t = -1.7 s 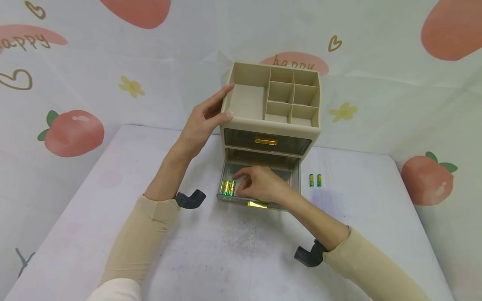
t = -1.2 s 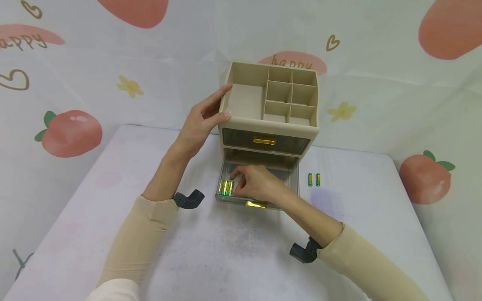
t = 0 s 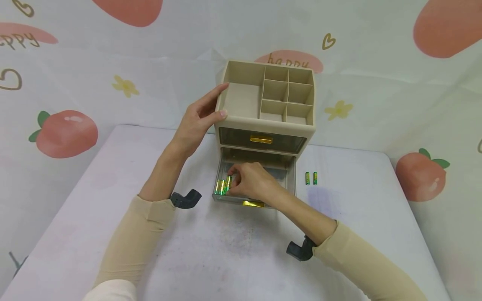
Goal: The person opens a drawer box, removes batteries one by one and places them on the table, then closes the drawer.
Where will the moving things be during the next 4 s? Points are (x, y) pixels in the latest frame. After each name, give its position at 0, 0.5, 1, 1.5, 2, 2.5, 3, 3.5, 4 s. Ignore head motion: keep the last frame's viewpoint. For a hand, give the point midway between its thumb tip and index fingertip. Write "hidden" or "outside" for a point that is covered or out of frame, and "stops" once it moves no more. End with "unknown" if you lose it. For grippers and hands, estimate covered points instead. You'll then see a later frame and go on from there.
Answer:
green and gold battery: (227, 184) (228, 184) (228, 180) (234, 176) (241, 175) (257, 176) (277, 177) (292, 177) (308, 176)
right hand: (225, 187) (224, 188) (225, 184) (229, 180) (237, 179) (254, 178) (275, 179) (290, 178) (306, 177)

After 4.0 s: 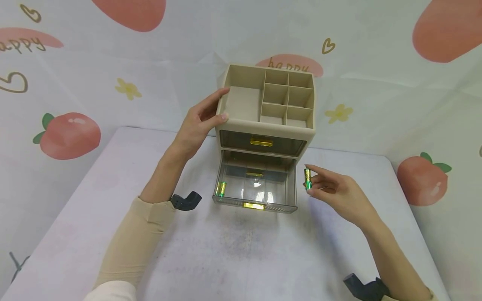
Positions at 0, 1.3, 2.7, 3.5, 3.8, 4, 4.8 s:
green and gold battery: (308, 179) (317, 187) (311, 199) stops
right hand: (306, 179) (316, 189) (311, 200) (308, 201) (308, 201) (308, 200) (313, 193)

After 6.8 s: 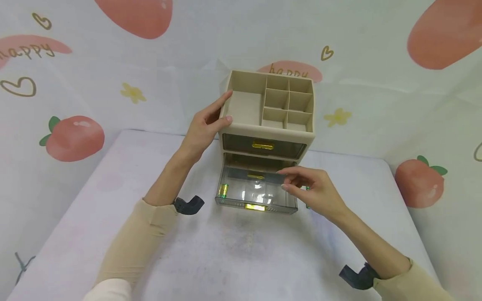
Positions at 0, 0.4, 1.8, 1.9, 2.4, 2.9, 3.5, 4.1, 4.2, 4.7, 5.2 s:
green and gold battery: (224, 191) (224, 191) (224, 191) (224, 191) (224, 191) (224, 191) (225, 190) (225, 188) (225, 186) (225, 186) (230, 182)
right hand: (280, 183) (262, 186) (231, 192) (230, 192) (227, 193) (224, 193) (223, 194) (222, 192) (222, 191) (222, 191) (227, 187)

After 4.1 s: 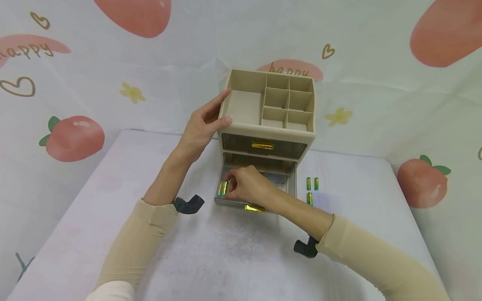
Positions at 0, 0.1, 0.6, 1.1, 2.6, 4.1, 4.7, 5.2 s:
green and gold battery: (224, 188) (224, 187) (224, 186) (230, 182) (252, 175) (303, 174) (313, 180) (319, 186)
right hand: (221, 192) (221, 192) (222, 192) (227, 187) (250, 178) (302, 177) (312, 182) (318, 188)

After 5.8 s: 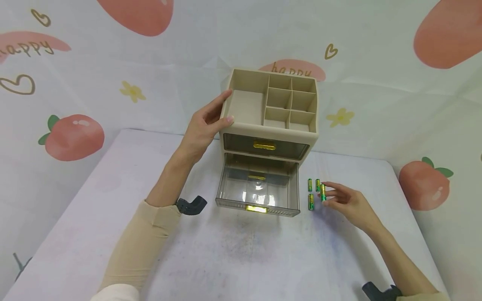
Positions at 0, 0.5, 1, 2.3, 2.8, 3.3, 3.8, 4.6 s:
green and gold battery: (323, 192) (321, 198) (320, 201) stops
right hand: (322, 195) (321, 200) (321, 203) (322, 201) (323, 197) (315, 206) (308, 219) (286, 230)

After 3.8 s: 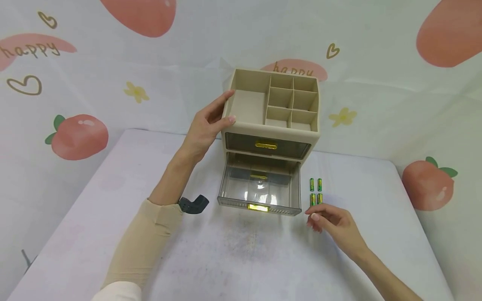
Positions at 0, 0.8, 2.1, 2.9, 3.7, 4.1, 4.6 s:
clear drawer with gold handle: (260, 191) (260, 191) (260, 191) (260, 191) (262, 183) (262, 178) (262, 173)
right hand: (309, 218) (288, 228) (261, 221) (255, 216) (257, 204) (257, 198) (258, 188)

